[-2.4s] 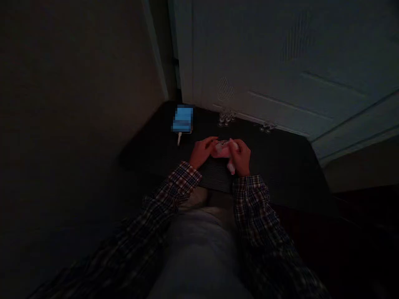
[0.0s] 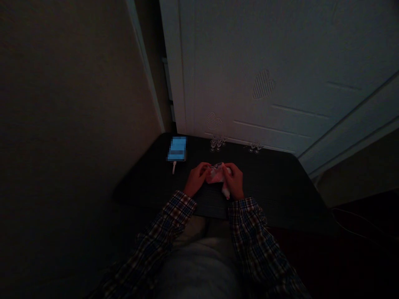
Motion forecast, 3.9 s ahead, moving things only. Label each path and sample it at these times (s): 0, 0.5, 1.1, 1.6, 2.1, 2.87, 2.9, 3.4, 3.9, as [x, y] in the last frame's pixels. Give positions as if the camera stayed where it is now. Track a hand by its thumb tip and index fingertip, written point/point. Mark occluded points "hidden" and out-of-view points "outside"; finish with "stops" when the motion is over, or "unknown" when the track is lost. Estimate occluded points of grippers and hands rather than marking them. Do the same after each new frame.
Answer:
left hand: [210, 170]/[212, 166] [211, 172]/[213, 170] [211, 173]/[212, 170] [213, 172]/[212, 170] [213, 172]/[213, 169] [212, 171]/[210, 158] [213, 171]/[209, 158] [211, 169]/[214, 165] [211, 169]/[213, 167]

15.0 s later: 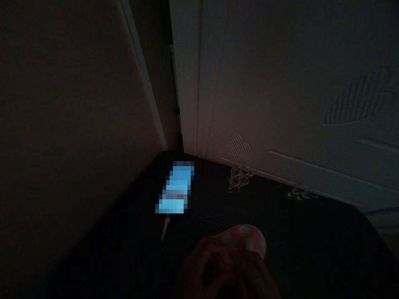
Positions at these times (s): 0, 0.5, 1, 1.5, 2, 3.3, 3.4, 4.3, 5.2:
pink and white cloth: [243, 243] [243, 241] [243, 240] [248, 250] [247, 250] [235, 257] [235, 257] [237, 256] [241, 264]
small clear stemmed glass: [224, 259] [225, 259] [226, 258] [221, 251] [219, 251] [227, 246] [228, 247] [227, 249] [225, 257]

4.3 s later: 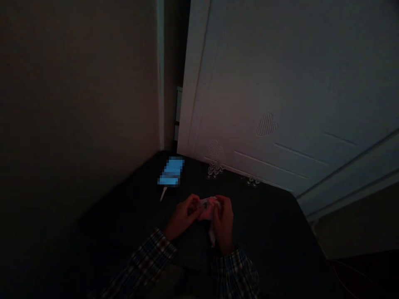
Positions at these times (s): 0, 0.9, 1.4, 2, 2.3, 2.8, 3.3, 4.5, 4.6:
right hand: [218, 205]/[216, 198] [212, 206]/[206, 203] [213, 207]/[208, 201] [218, 206]/[216, 199] [208, 211]/[202, 203] [205, 209]/[202, 202] [206, 209]/[204, 207] [205, 209]/[204, 204] [204, 209]/[204, 203]

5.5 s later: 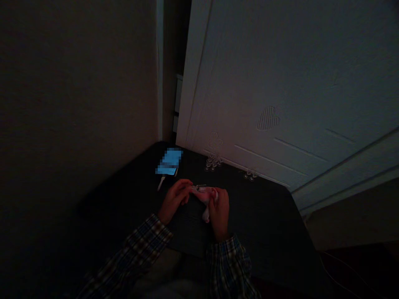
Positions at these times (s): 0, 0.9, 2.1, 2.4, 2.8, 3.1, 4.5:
small clear stemmed glass: [199, 188] [204, 194] stops
left hand: [191, 187]/[192, 185] [199, 200]/[199, 196] [199, 197]/[200, 190] [196, 192]/[200, 192] [199, 196]/[202, 190] [196, 191]/[199, 195] [197, 193]/[199, 187]
right hand: [215, 194]/[213, 190] [225, 194]/[218, 187] [213, 194]/[212, 197] [210, 196]/[209, 199] [216, 193]/[214, 197] [212, 195]/[212, 197] [214, 193]/[210, 196]

